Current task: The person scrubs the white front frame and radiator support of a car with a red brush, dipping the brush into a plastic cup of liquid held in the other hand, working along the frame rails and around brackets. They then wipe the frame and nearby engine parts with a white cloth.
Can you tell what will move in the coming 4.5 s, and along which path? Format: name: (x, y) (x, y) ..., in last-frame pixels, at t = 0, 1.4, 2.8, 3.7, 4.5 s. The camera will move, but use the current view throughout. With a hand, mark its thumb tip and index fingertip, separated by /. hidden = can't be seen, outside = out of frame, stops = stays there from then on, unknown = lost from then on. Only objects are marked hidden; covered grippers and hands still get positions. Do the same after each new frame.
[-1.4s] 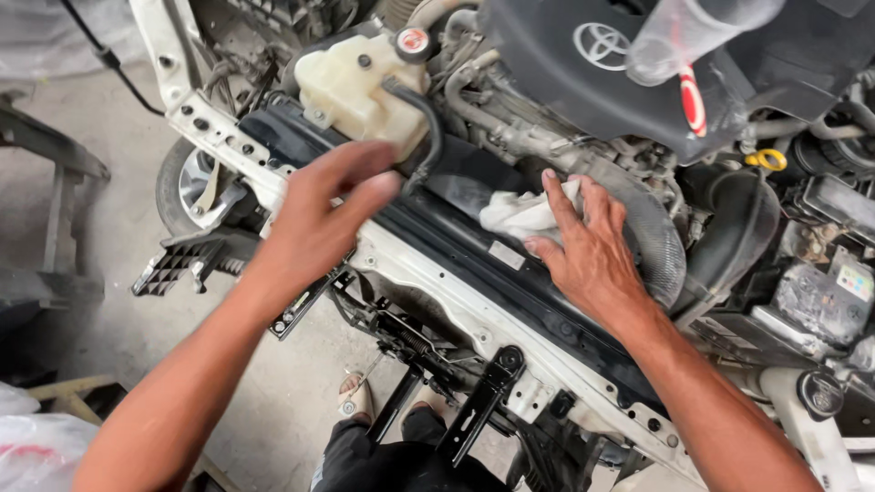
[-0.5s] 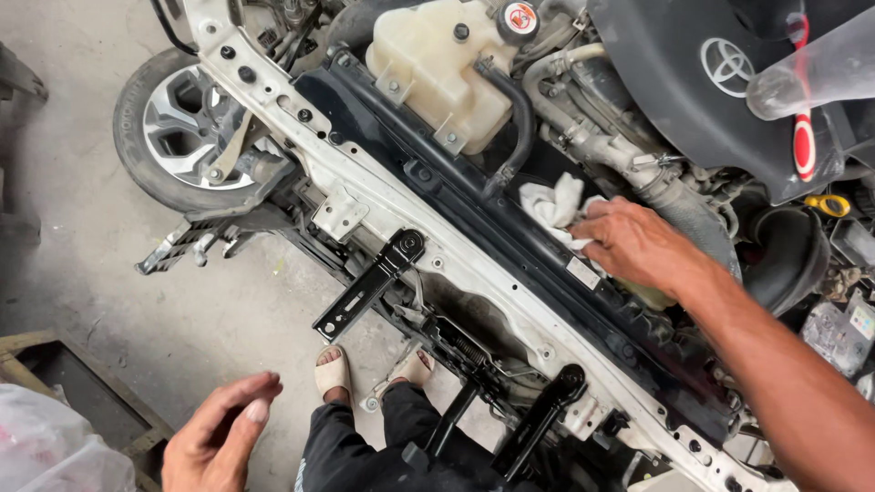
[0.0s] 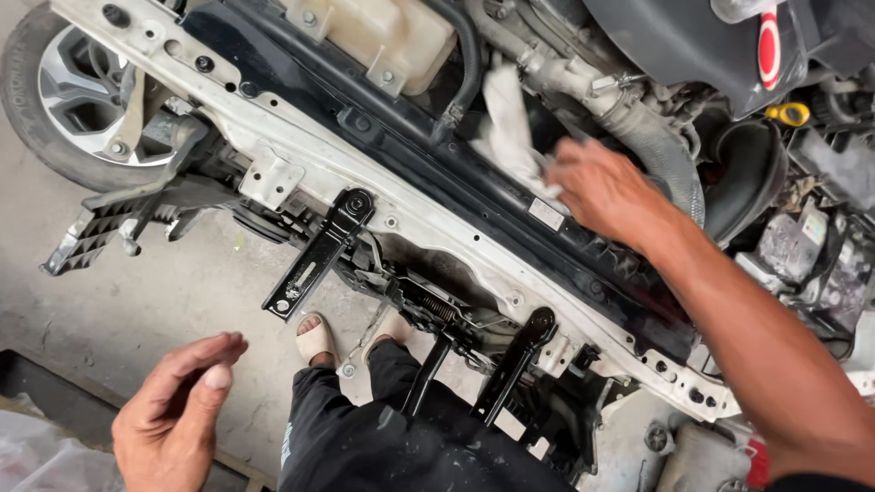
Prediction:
white cloth: (511, 134) (498, 72) (484, 97) (472, 150) (409, 129)
left hand: (223, 368)/(227, 343) (239, 394)/(244, 371) (287, 371)/(291, 349) (275, 379)/(281, 357) (244, 369)/(254, 344)
right hand: (564, 191)/(547, 179) (503, 84)/(511, 71) (484, 138)/(461, 135) (492, 218)/(463, 192) (417, 207)/(393, 189)

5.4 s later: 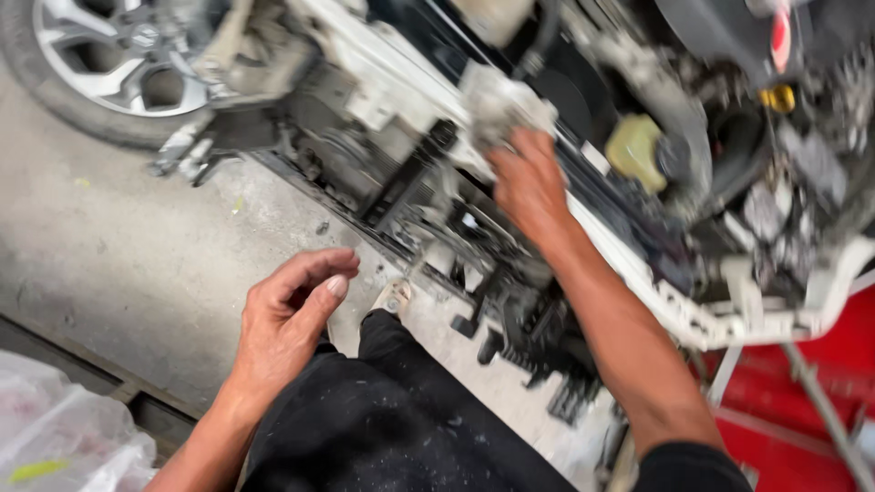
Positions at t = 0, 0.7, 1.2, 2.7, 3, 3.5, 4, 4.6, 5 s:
white cloth: (500, 112) (417, 186) (400, 90) (335, 74) (387, 114) (326, 91) (328, 83) (346, 93) (323, 65)
left hand: (337, 285)/(346, 265) (409, 160)/(403, 135) (377, 62)/(373, 26) (408, 132)/(413, 118) (452, 167)/(454, 163) (359, 144)/(380, 110) (393, 140)/(420, 115) (411, 151)/(435, 133) (355, 99)/(339, 43)
right hand: (504, 174)/(491, 158) (501, 300)/(531, 248) (573, 310)/(588, 278) (520, 302)/(531, 267) (505, 304)/(516, 264) (516, 311)/(526, 279) (514, 314)/(522, 279) (497, 309)/(504, 272) (500, 311)/(507, 278)

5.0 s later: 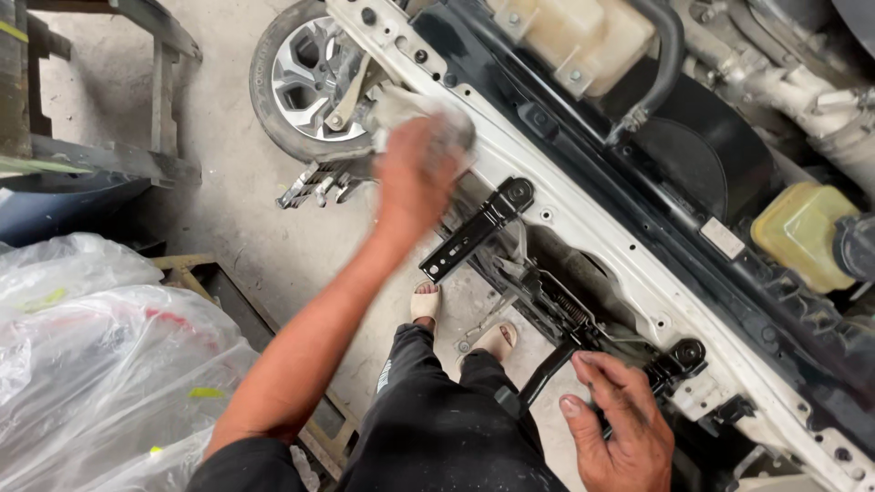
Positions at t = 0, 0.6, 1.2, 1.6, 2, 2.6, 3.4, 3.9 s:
white cloth: (417, 123) (392, 64) (427, 103) (411, 135) (466, 185) (482, 195) (599, 281) (590, 278)
left hand: (444, 153)/(433, 102) (398, 62)/(394, 52) (423, 112)/(422, 101) (418, 153)/(420, 139) (509, 249)/(523, 227) (521, 251)/(538, 236) (621, 343)/(663, 332) (641, 324)/(667, 317)
right hand: (569, 396)/(583, 361) (579, 378)/(587, 346) (581, 383)/(593, 350) (588, 400)/(601, 365) (598, 423)/(615, 386) (647, 477)/(671, 446) (617, 472)/(637, 438) (615, 464)/(632, 430)

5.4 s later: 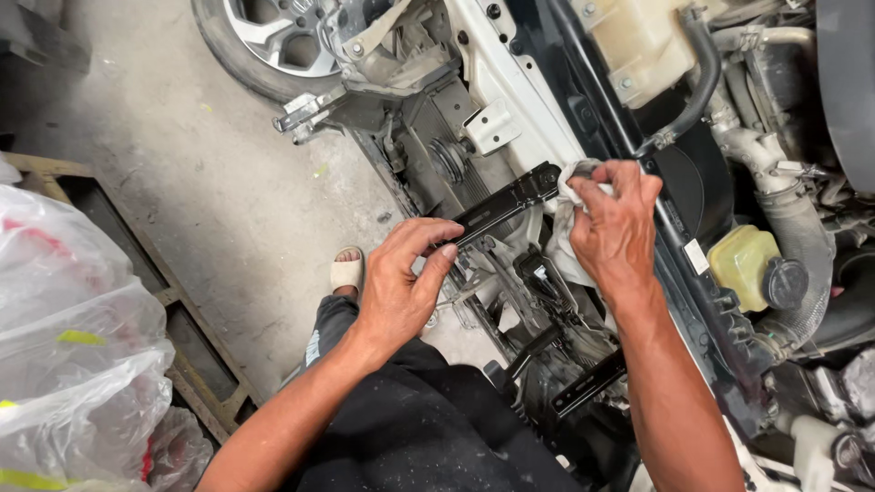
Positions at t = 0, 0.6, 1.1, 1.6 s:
white cloth: (576, 205) (573, 222) (602, 288) (584, 269)
left hand: (453, 250)/(457, 228) (448, 265)/(453, 248) (415, 268)/(421, 253) (456, 271)/(462, 263)
right hand: (585, 214)/(571, 189) (578, 241)/(560, 223) (617, 317)/(605, 291) (597, 304)/(584, 276)

